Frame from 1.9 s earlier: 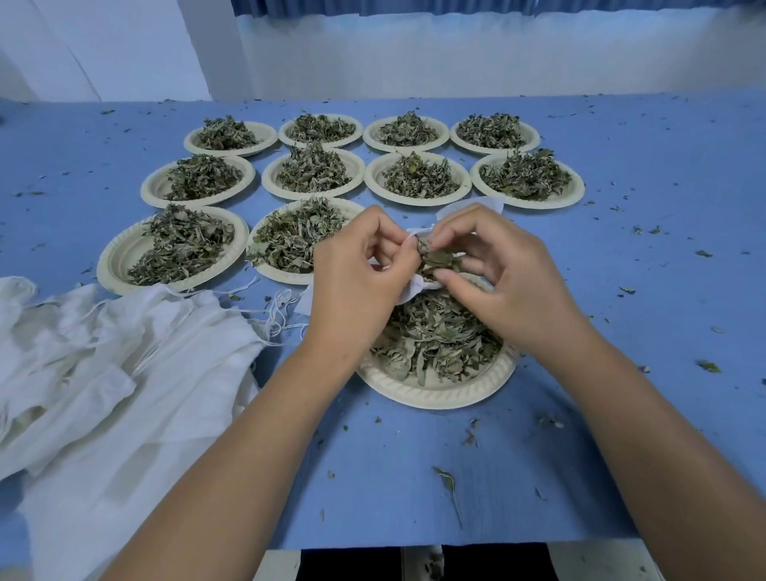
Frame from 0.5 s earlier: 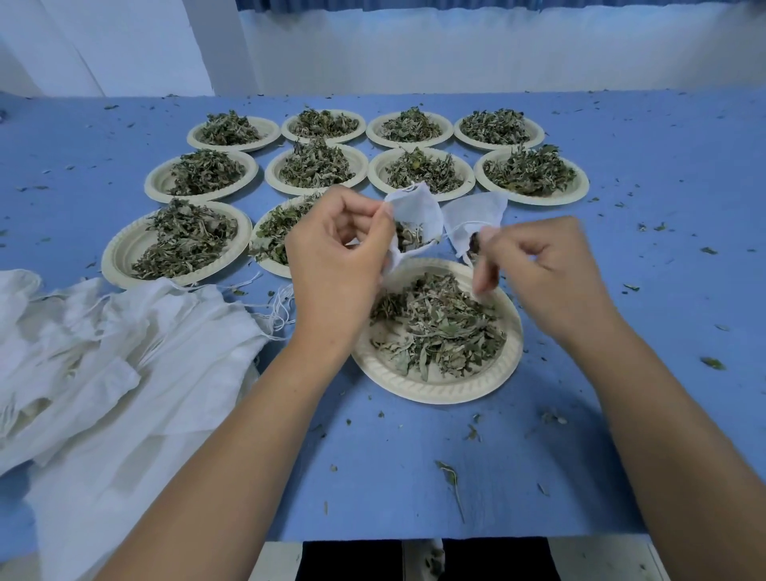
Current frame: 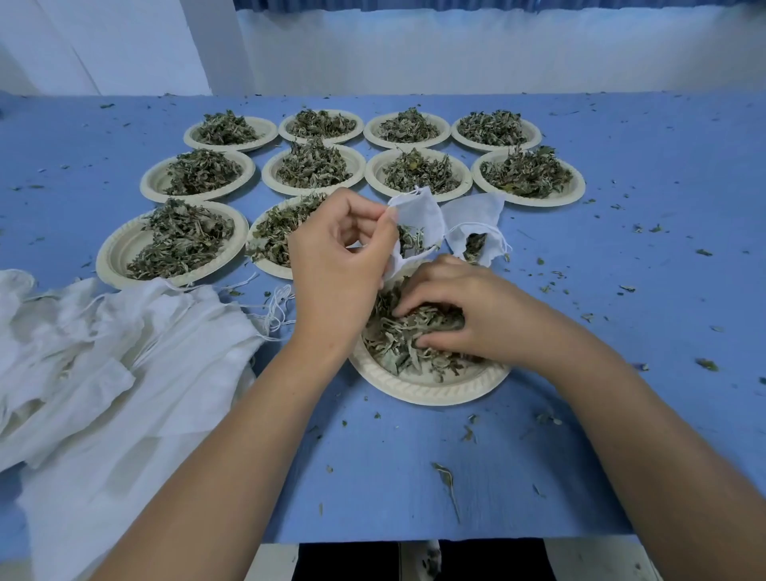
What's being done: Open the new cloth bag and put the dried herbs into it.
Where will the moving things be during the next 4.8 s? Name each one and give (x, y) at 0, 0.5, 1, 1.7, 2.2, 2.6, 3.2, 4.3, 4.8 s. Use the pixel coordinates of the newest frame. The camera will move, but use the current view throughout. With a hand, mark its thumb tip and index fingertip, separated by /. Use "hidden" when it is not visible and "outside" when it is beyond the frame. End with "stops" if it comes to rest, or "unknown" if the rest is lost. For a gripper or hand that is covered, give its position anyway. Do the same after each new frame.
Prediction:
white cloth drawstring bag: (414, 228) (417, 228) (416, 228) (421, 265) (420, 266) (416, 248) (406, 240) (405, 239) (414, 267)
dried green herbs: (425, 326) (427, 324) (442, 273) (443, 264) (438, 266) (429, 329) (429, 329) (452, 285) (437, 262)
left hand: (387, 210)/(386, 226) (390, 210)/(389, 226) (390, 217)/(392, 228) (426, 232)/(425, 244) (425, 230)/(421, 243) (400, 217)/(400, 231) (381, 209)/(379, 223) (376, 215)/(379, 228) (415, 225)/(409, 241)
right hand: (410, 345)/(390, 313) (402, 332)/(388, 313) (451, 254)/(456, 238) (436, 260)/(429, 257) (431, 260)/(425, 259) (436, 272)/(413, 268) (428, 284)/(430, 255) (456, 264)/(446, 239) (437, 273)/(415, 247)

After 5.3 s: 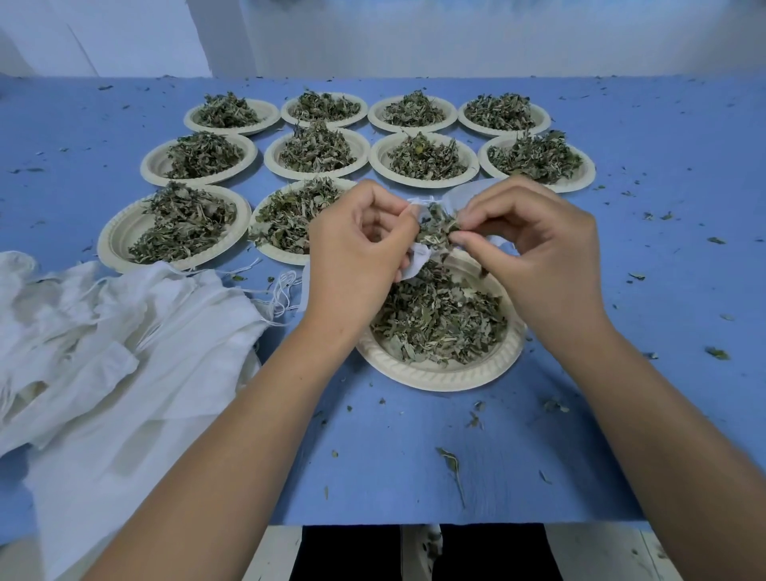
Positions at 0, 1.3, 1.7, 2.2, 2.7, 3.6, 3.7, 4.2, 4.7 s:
white cloth drawstring bag: (419, 243) (427, 244) (425, 232) (439, 250) (419, 219) (417, 217) (418, 218) (420, 237) (426, 254)
dried green herbs: (438, 230) (442, 245) (439, 321) (439, 321) (439, 321) (436, 309) (439, 307) (464, 227) (441, 237)
left hand: (413, 207)/(410, 220) (419, 212)/(419, 224) (409, 202)/(407, 217) (433, 210)/(433, 219) (388, 189)/(393, 200) (380, 187)/(382, 202) (383, 187)/(382, 202) (410, 209)/(407, 223) (425, 209)/(422, 223)
right hand: (451, 230)/(458, 218) (450, 238)/(459, 229) (479, 211)/(454, 207) (411, 281)/(403, 268) (465, 221)/(453, 226) (420, 326)/(399, 295) (422, 314)/(403, 292) (471, 223)/(469, 192) (439, 250)/(438, 243)

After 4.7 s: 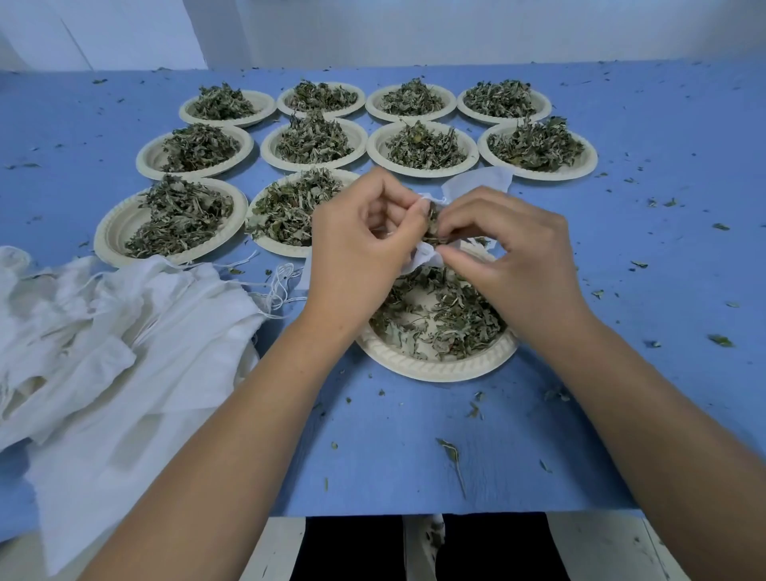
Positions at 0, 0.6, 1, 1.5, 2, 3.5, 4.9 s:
white cloth drawstring bag: (423, 243) (418, 229) (423, 234) (417, 211) (420, 214) (419, 212) (422, 229)
dried green herbs: (437, 225) (429, 315) (429, 315) (429, 315) (436, 291) (448, 266) (433, 233)
left hand: (421, 198)/(418, 211) (403, 186)/(407, 195) (419, 191)/(419, 202) (385, 177)/(386, 191) (389, 180)/(392, 192) (389, 179)/(392, 193) (414, 194)/(413, 207)
right hand: (436, 239)/(435, 232) (415, 261)/(408, 224) (429, 248)/(420, 248) (426, 280)/(436, 308) (430, 300)/(414, 289) (444, 257)/(445, 235) (435, 243)/(435, 209)

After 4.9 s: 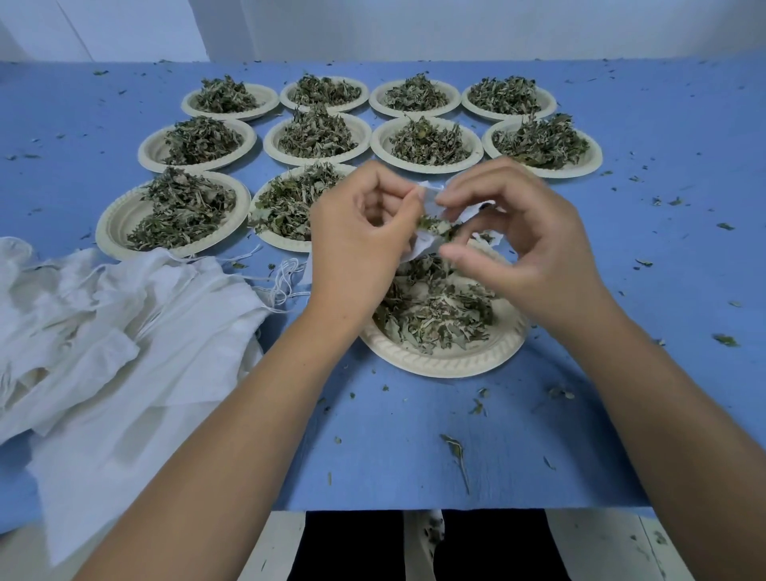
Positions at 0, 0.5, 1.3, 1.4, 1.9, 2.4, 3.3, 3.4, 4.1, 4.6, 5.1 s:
white cloth drawstring bag: (427, 224) (429, 240) (438, 226) (432, 211) (428, 205) (425, 206) (432, 234) (431, 240) (428, 214) (427, 215) (425, 200)
dried green herbs: (440, 228) (445, 234) (433, 309) (433, 309) (429, 301) (441, 260) (445, 236) (442, 236) (434, 320) (434, 320) (412, 296)
left hand: (420, 189)/(419, 201) (433, 198)/(431, 212) (431, 193)/(432, 203) (409, 178)/(410, 189) (393, 170)/(395, 187) (388, 169)/(389, 183) (434, 200)/(433, 210) (436, 200)/(433, 213) (407, 177)/(410, 189) (405, 175)/(409, 186) (393, 171)/(397, 183)
right hand: (441, 239)/(441, 204) (450, 218)/(438, 212) (430, 253)/(417, 263) (486, 199)/(454, 225) (428, 309)/(397, 275) (434, 269)/(424, 252) (444, 230)/(437, 229) (449, 228)/(430, 232) (451, 232)/(447, 227) (455, 221)/(434, 221) (394, 302)/(395, 276)

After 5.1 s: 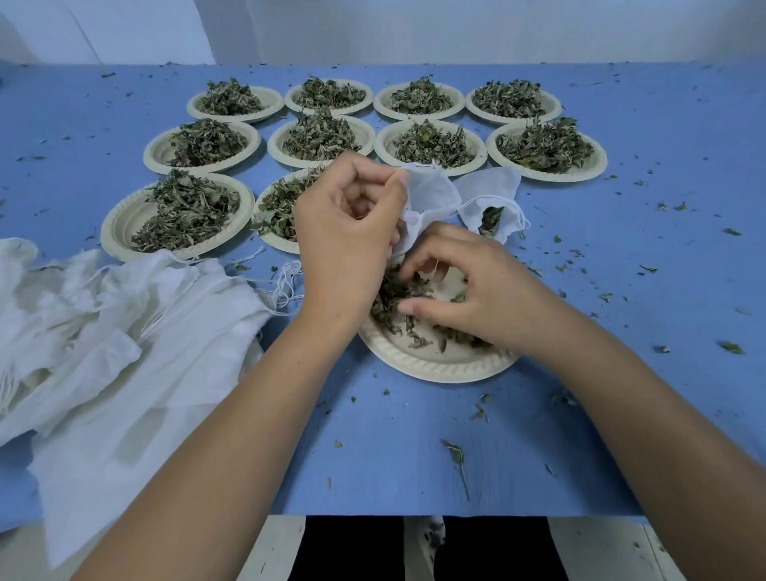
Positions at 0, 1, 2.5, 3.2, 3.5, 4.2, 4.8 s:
white cloth drawstring bag: (427, 204) (412, 197) (434, 239) (433, 230) (432, 227) (426, 214) (423, 208)
dried green herbs: (413, 300) (413, 333) (451, 241) (444, 224) (449, 325) (449, 325) (434, 330)
left hand: (395, 175)/(399, 187) (374, 163)/(378, 179) (438, 201)/(436, 213) (430, 191)/(433, 203) (430, 192)/(434, 204) (390, 174)/(393, 186) (385, 171)/(386, 186)
right hand: (395, 306)/(397, 280) (392, 353)/(372, 341) (453, 245)/(437, 236) (450, 218)/(444, 202) (446, 226)/(431, 235) (451, 238)/(458, 268) (384, 316)/(399, 336)

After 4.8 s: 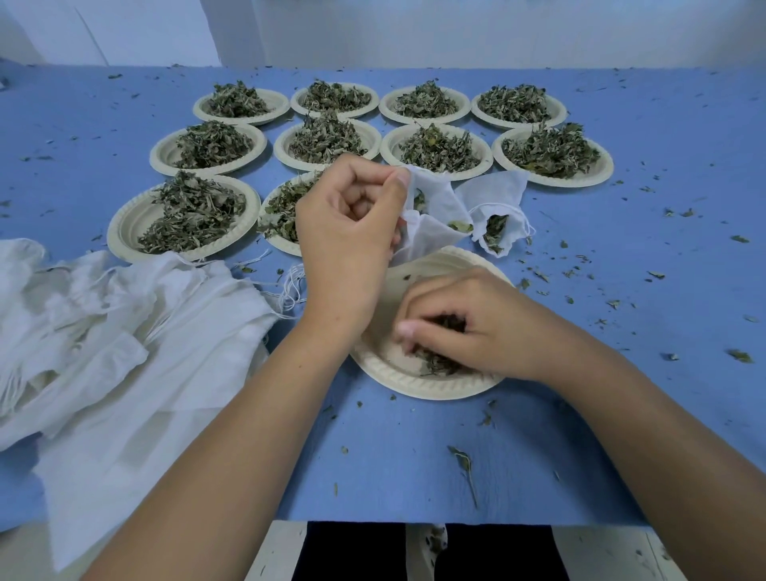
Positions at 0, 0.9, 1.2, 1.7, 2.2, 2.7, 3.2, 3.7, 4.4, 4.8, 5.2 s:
white cloth drawstring bag: (433, 213) (438, 214) (438, 215) (437, 220) (436, 223) (445, 226) (441, 218) (441, 231) (419, 206) (425, 209) (426, 210)
dried green herbs: (443, 335) (424, 341) (427, 348) (481, 234) (450, 227) (460, 230) (458, 340) (458, 340) (458, 340) (455, 346) (464, 337)
left hand: (395, 176)/(397, 191) (400, 176)/(404, 190) (400, 178)/(405, 192) (416, 183)/(419, 195) (424, 187)/(426, 199) (427, 191)/(431, 201) (408, 177)/(410, 192) (442, 194)/(439, 205) (374, 165)/(377, 181) (382, 169)/(385, 185) (385, 168)/(388, 185)
right hand: (393, 321)/(407, 342) (411, 374)/(374, 335) (407, 365)/(394, 361) (458, 227)/(474, 181) (448, 234)/(439, 236) (469, 219)/(477, 206) (450, 237)/(479, 207) (427, 268)/(424, 260) (497, 232)/(461, 263) (408, 304)/(427, 351) (451, 243)/(431, 300)

